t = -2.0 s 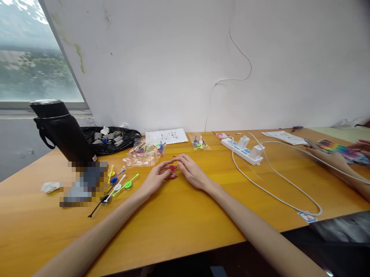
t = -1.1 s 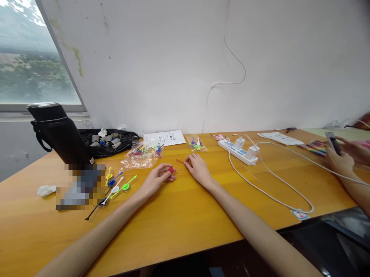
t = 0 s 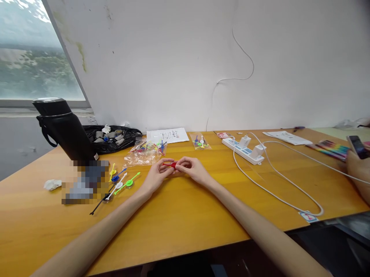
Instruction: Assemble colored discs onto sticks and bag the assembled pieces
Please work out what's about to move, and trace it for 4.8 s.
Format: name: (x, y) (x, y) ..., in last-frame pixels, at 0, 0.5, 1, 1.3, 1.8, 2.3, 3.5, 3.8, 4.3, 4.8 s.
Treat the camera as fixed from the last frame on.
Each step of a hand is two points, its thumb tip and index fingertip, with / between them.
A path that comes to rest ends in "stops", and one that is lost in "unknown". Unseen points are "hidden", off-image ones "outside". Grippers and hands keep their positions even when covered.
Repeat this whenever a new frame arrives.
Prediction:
red disc: (173, 165) (173, 165) (175, 164) (176, 166) (177, 166) (173, 164) (165, 158) (148, 167) (135, 189) (137, 193)
red stick: (172, 165) (173, 165) (174, 162) (174, 165) (176, 165) (172, 164) (165, 159) (147, 170) (137, 187) (138, 190)
left hand: (176, 168)/(174, 162) (177, 168)/(175, 162) (176, 167)/(177, 161) (177, 168)/(179, 163) (178, 168)/(180, 164) (172, 163)/(171, 158) (168, 158)/(165, 155) (152, 169)/(149, 169) (140, 191)/(139, 193) (152, 168)/(150, 172)
right hand: (175, 167)/(176, 168) (175, 167)/(177, 163) (174, 168)/(171, 161) (175, 170)/(167, 163) (175, 170)/(168, 163) (178, 163)/(176, 161) (184, 159)/(179, 159) (184, 162)/(179, 161) (181, 165)/(177, 166) (184, 162)/(180, 163)

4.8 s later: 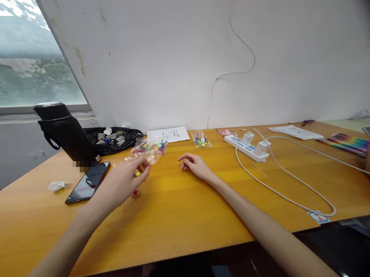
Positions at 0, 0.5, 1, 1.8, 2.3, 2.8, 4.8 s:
red stick: (135, 192) (135, 192) (135, 192) (135, 192) (135, 192) (135, 192) (168, 162)
clear plastic bag: (145, 158) (145, 158) (147, 157) (162, 160) (168, 160) (158, 147) (168, 146)
left hand: (149, 168)/(148, 172) (177, 177)/(180, 179) (149, 167)/(146, 150) (162, 164)/(165, 153) (166, 170)/(167, 154) (159, 156)/(154, 140) (178, 170)/(173, 157)
right hand: (184, 161)/(179, 162) (188, 160)/(184, 161) (188, 161)/(183, 162) (179, 158)/(179, 153) (180, 158)/(180, 152) (164, 172)/(162, 174) unknown

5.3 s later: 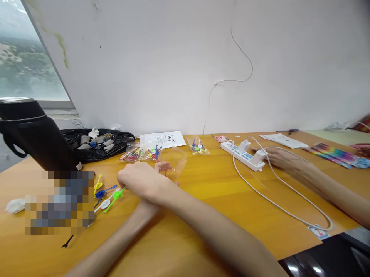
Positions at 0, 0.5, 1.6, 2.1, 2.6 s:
green disc on stick: (117, 195) (129, 154) hidden (164, 182) (162, 182)
white disc on stick: (105, 204) (105, 204) (105, 204) (113, 183) (120, 161)
clear plastic bag: (173, 164) (167, 170) hidden (167, 170) (164, 175)
right hand: (131, 185)/(126, 186) (144, 146)/(138, 151) (131, 163)/(125, 168) unknown

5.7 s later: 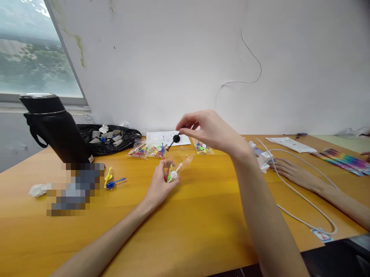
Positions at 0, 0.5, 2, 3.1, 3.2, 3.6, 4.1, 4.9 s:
black disc on stick: (176, 138) (175, 159) (165, 170) hidden hidden (164, 169) (164, 170) hidden
blue disc on stick: (110, 185) (110, 185) (139, 167) hidden hidden (166, 177) (166, 178) (162, 174)
yellow disc on stick: (109, 177) (109, 177) (109, 177) (109, 177) (109, 177) (118, 165) (129, 150) (165, 152)
clear plastic bag: (175, 168) (175, 166) (169, 173) (177, 159) (177, 158) (173, 164) (169, 173) (168, 162)
right hand: (181, 131)/(177, 134) (180, 149)/(174, 154) (145, 158)/(147, 163) (146, 146)/(142, 149) (128, 165)/(125, 166) unknown

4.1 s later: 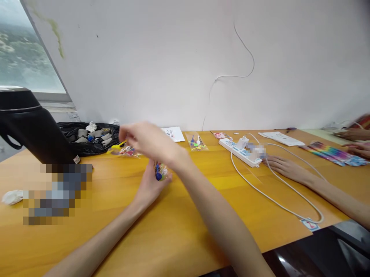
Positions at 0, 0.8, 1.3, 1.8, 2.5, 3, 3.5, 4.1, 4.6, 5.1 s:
green disc on stick: hidden hidden hidden hidden (173, 181) (170, 183) (167, 189) (165, 186) hidden hidden
white disc on stick: (165, 170) (161, 169) (161, 169) (163, 170) (167, 171) (168, 172) (166, 179) (163, 176) hidden hidden
black disc on stick: (157, 168) hidden hidden hidden hidden (163, 174) (159, 180) (157, 178) hidden hidden
blue disc on stick: (158, 176) (154, 173) (153, 173) (165, 164) (172, 170) (172, 173) (170, 180) (167, 177) (161, 167) hidden
yellow disc on stick: (116, 148) (157, 150) (157, 161) (159, 163) (161, 165) (162, 167) (164, 171) (158, 169) (150, 163) hidden
clear plastic bag: (162, 171) (160, 160) (158, 163) (162, 158) (165, 167) (165, 171) (162, 178) (160, 176) (152, 168) (180, 149)
left hand: (170, 173)/(165, 160) (168, 169)/(160, 157) (167, 168)/(159, 155) (170, 168)/(160, 154) (172, 170)/(171, 162) (164, 161)/(162, 154) (161, 158)/(162, 157) (155, 152)/(154, 150) (146, 148)/(144, 145) (142, 149)/(144, 148)
right hand: (134, 140)/(123, 144) (167, 136)/(159, 141) (157, 147)/(156, 151) (168, 140)/(165, 142) (175, 155)/(175, 149) (177, 154)/(177, 149) (179, 152)/(178, 155) (174, 155)/(175, 148) (159, 174)/(161, 164) (184, 150)/(185, 148)

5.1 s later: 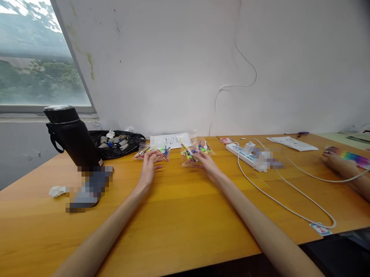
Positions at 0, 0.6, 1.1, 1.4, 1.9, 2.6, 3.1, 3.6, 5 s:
clear plastic bag: (190, 153) (222, 150) stops
clear bag of colored discs and sticks: (160, 154) (160, 154) (160, 154) (159, 152) (174, 159) (174, 169) (172, 168) (176, 170) (169, 161)
left hand: (156, 154)/(157, 153) (164, 159)/(166, 159) (164, 164)/(166, 160) (161, 154)/(159, 146) (169, 165)/(172, 162) (168, 177)/(168, 160) (167, 174)/(164, 154) (168, 172)/(167, 156) (156, 159)/(159, 152)
right hand: (193, 154)/(193, 153) (228, 152)/(229, 150) (229, 149)/(231, 143) (212, 150)/(208, 145) (194, 162)/(189, 161) (190, 165)/(185, 165) (182, 173)/(179, 163) (182, 174)/(178, 170) (188, 159)/(187, 159)

